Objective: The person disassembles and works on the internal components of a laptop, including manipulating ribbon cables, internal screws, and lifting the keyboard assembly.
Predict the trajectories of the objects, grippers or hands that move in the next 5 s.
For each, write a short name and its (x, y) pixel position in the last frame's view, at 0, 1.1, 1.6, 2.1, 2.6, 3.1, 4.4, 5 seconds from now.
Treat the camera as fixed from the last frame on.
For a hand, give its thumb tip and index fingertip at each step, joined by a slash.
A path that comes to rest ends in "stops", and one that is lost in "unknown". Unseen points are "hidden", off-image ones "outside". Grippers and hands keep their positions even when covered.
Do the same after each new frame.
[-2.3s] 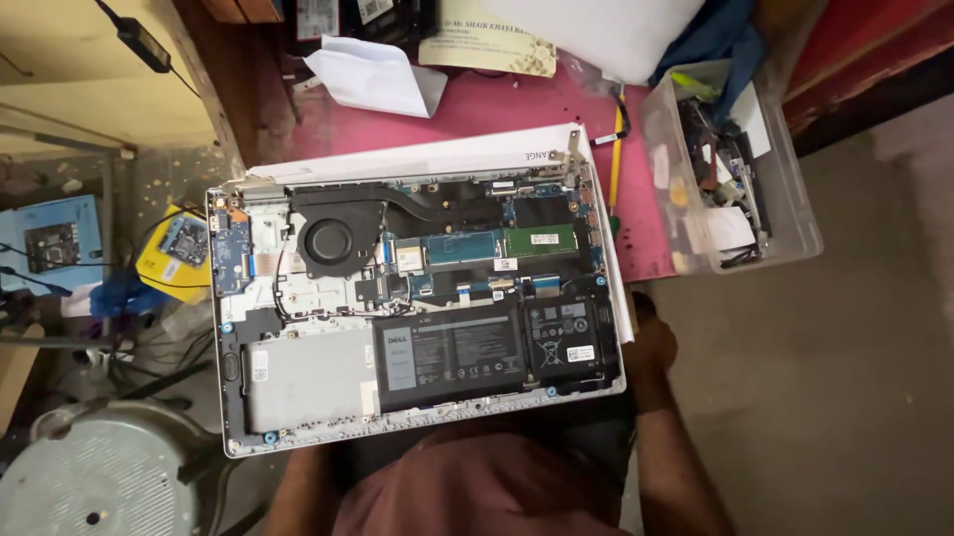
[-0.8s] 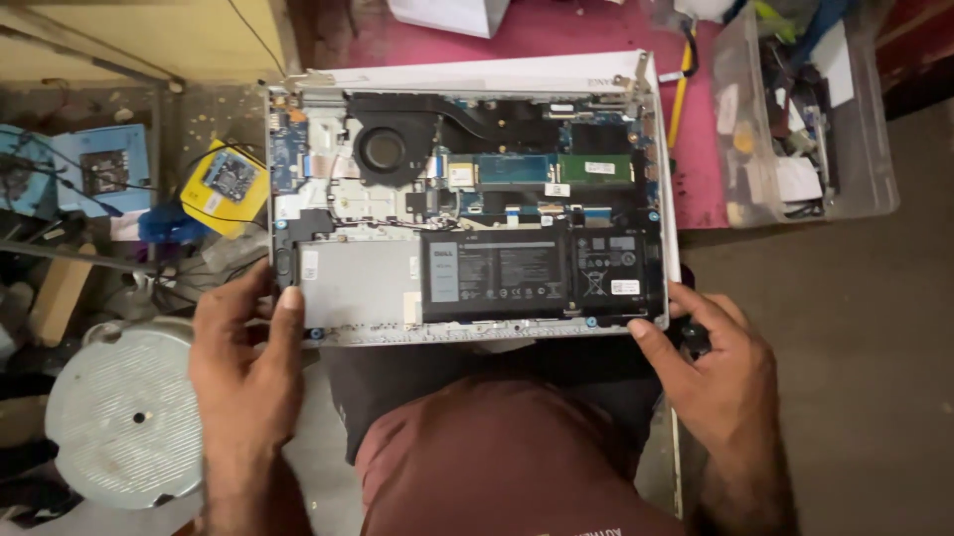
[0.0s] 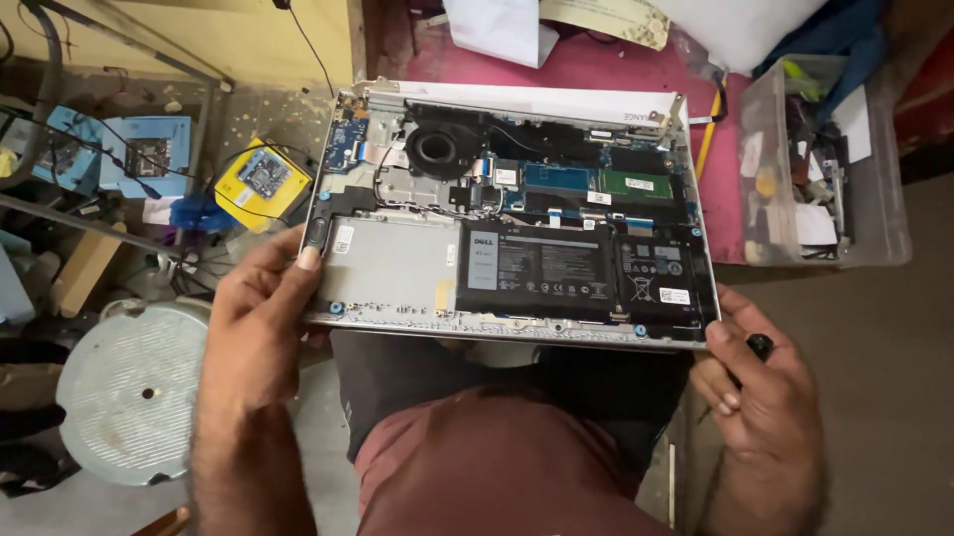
silver Dell laptop without bottom cover: (507, 216) (496, 224) (503, 232) (497, 233) (494, 242) (497, 240) (488, 256) (492, 256)
small black screwdriver: (757, 348) hidden hidden hidden (736, 325) (642, 145) (615, 154) (647, 142)
left hand: (310, 258)/(330, 237) (278, 265)/(304, 232) (280, 270)/(303, 242) (282, 275)/(300, 239) (339, 300)/(309, 245) (334, 296)/(302, 238) (350, 365)/(294, 278) (359, 355)/(307, 268)
right hand: (717, 329)/(706, 292) (723, 272)/(703, 273) (726, 281)/(689, 270) (718, 285)/(685, 279) (688, 311)/(687, 311) (615, 139)/(616, 127) (612, 146)/(616, 138) (619, 142)/(617, 135)

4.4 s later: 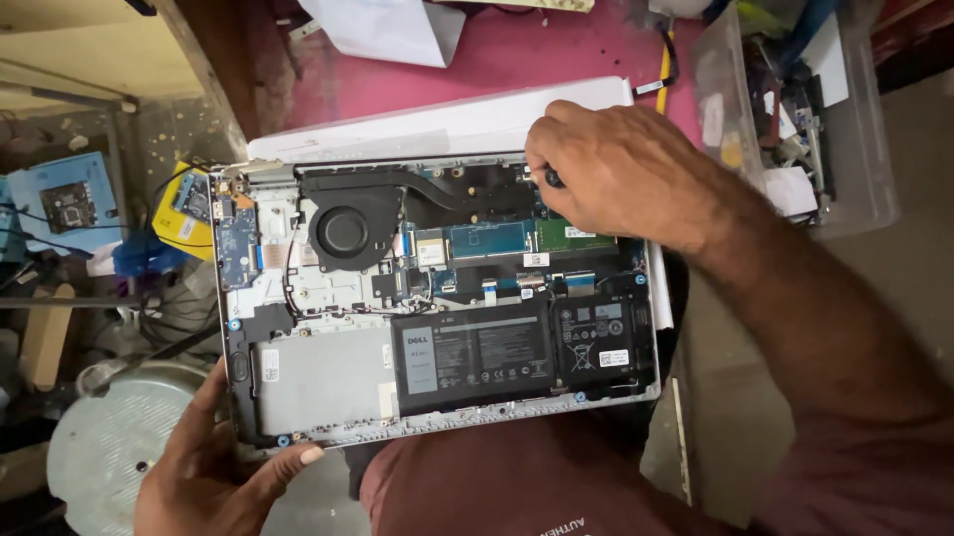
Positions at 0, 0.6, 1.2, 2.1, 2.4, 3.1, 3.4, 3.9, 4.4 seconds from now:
small black screwdriver: (553, 177) (586, 165) (571, 154) (573, 143) (576, 143) (594, 149) (588, 152) (592, 139) (590, 135)
left hand: (306, 443)/(227, 360) (309, 442)/(236, 355) stops
right hand: (548, 169)/(551, 158) (555, 167)/(551, 157) (547, 165)/(551, 153) (559, 150)/(564, 134) (556, 145)/(547, 132) (551, 174)/(547, 137) (553, 155)/(541, 131) (548, 167)/(542, 137) (548, 177)/(540, 140)

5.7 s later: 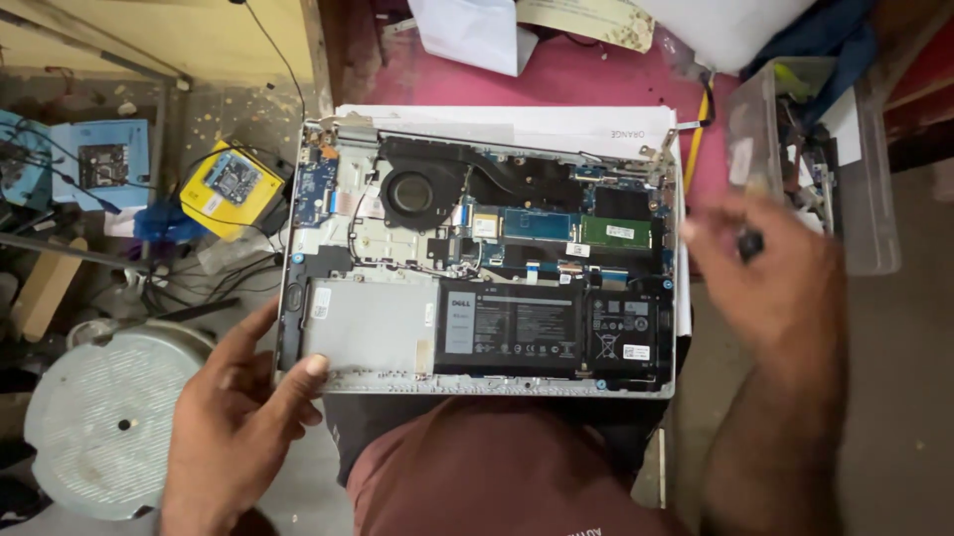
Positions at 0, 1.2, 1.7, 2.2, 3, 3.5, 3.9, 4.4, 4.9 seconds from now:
silver Dell laptop without bottom cover: (480, 261) (477, 274) (476, 281) (497, 265) (495, 263) (489, 265) (497, 265) (483, 267) (476, 275)
small black screwdriver: (748, 244) (709, 322) (718, 313) (726, 304) (725, 303) (726, 308) stops
left hand: (316, 369)/(285, 309) (259, 337)/(266, 300) (269, 329)/(259, 318) (617, 139)/(600, 113) (613, 150)/(593, 132) (613, 148)/(593, 133) (626, 148)/(596, 137) (535, 452)/(526, 352) (472, 392)/(492, 357)
right hand: (684, 221)/(705, 199) (678, 330)/(678, 305) (679, 295)/(683, 297) (685, 286)/(691, 294) (682, 287)/(689, 297) (687, 292)/(692, 301) (688, 290)/(694, 302) (680, 293)/(686, 305) (677, 302)/(673, 300)

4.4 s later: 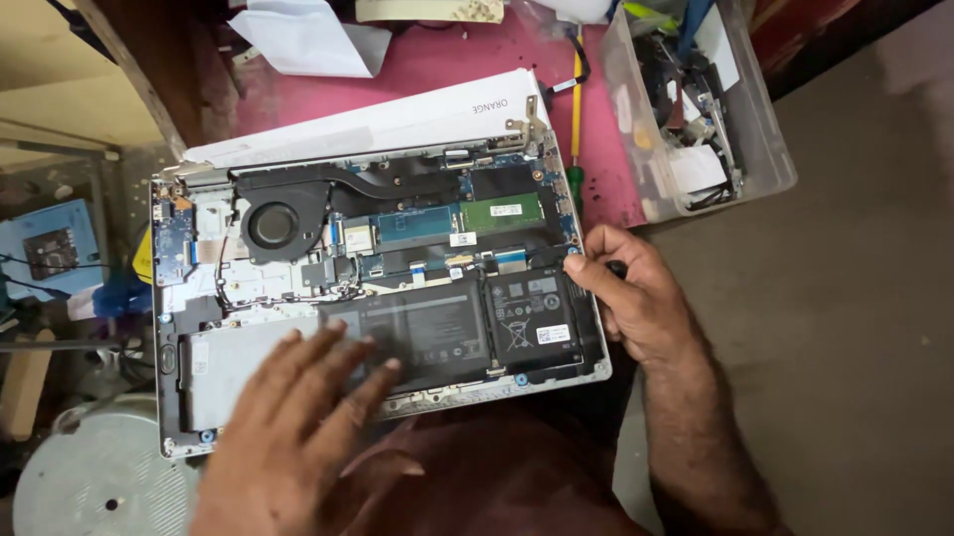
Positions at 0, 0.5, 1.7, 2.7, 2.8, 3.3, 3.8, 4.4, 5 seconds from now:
silver Dell laptop without bottom cover: (376, 280) (363, 290) stops
small black screwdriver: (616, 270) (622, 273) (559, 81) (576, 109) (578, 113) (569, 103) (581, 124) (591, 138) (586, 138)
left hand: (424, 455)/(393, 359) (365, 408)/(374, 370) (379, 400)/(381, 371) (380, 397)/(385, 370) (382, 394)/(385, 369) (385, 397)/(387, 370) (382, 399)/(385, 371) (380, 401)/(384, 375) (383, 398)/(387, 379)
right hand: (573, 263)/(584, 272) (578, 271)/(578, 270) (523, 104)/(538, 95) (537, 111)/(549, 119) (536, 117)/(550, 122) (530, 106)/(545, 113) (538, 125)/(548, 126) (551, 145)/(548, 136) (552, 134)/(551, 130)

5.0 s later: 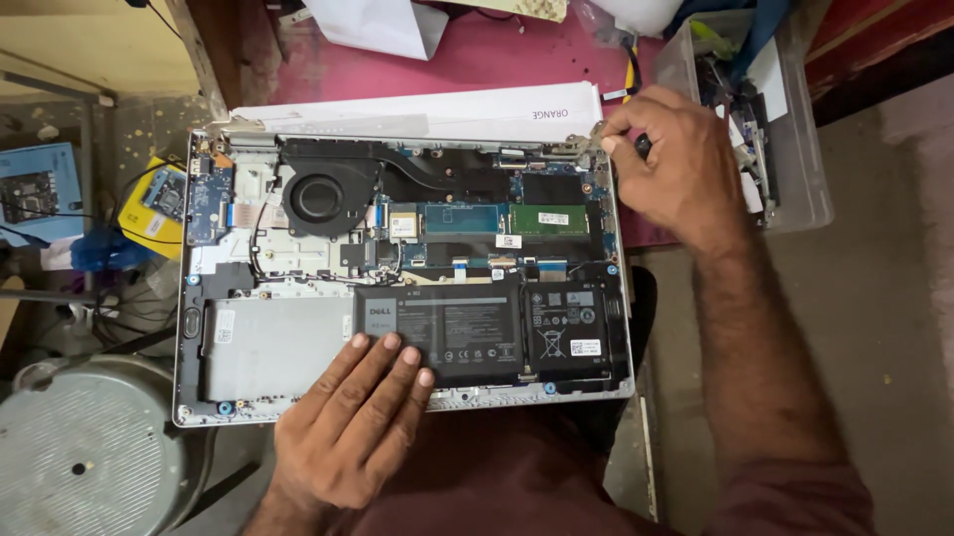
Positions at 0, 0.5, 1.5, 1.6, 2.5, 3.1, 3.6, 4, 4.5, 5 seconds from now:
silver Dell laptop without bottom cover: (404, 272) (402, 271) (406, 270) (408, 272) (482, 241) (410, 176) (386, 162) (393, 156) (413, 139) (410, 133)
small black screwdriver: (642, 146) (631, 134) (648, 262) (645, 283) (624, 390) (618, 393) (621, 390) (631, 377) (655, 364) (673, 346)
left hand: (423, 387)/(429, 368) (431, 382)/(433, 364) (447, 402)/(421, 367) (447, 409)/(417, 372) (334, 340)/(326, 260) (297, 276)/(289, 216) (276, 286)/(262, 233) (280, 296)/(260, 246) (220, 363)/(178, 323) (212, 387)/(168, 355)
right hand: (608, 138)/(608, 134) (601, 129)/(598, 125) (618, 256)/(636, 209) (624, 279)/(636, 222) (586, 385)/(608, 315) (577, 387)/(595, 313) (581, 384)/(595, 314) (592, 365)/(598, 302) (614, 354)/(625, 292) (631, 335)/(637, 282)

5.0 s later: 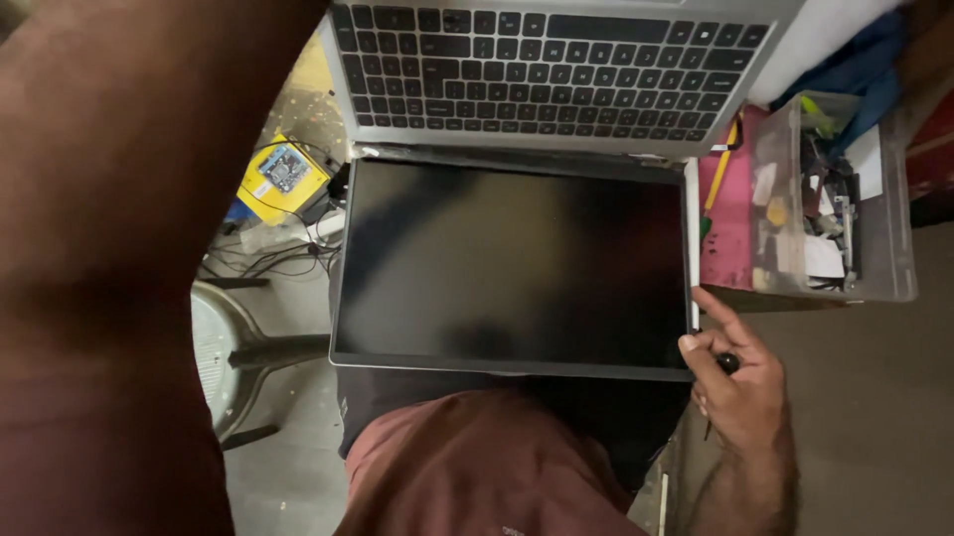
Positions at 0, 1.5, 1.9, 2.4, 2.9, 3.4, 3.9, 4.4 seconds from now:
silver Dell laptop without bottom cover: (537, 82) (550, 55) (563, 41) (559, 50) (564, 48) (555, 43) (559, 66) (541, 89)
small black screwdriver: (726, 363) (783, 86) (803, 83) (807, 93) (809, 91) (799, 88) (796, 119) (779, 149)
left hand: (323, 236)/(303, 193) (351, 70)/(347, 76) (340, 45)/(324, 48) (341, 42)/(329, 49) (344, 42)/(338, 43) (347, 43)/(338, 52) (350, 66)/(341, 66) (335, 87)/(321, 95)
right hand: (683, 344)/(697, 296) (734, 66)/(744, 76) (742, 67)/(751, 72) (749, 74)/(758, 72) (748, 71)/(752, 78) (739, 70)/(745, 78) (738, 109)/(758, 74) (726, 144)/(748, 141)

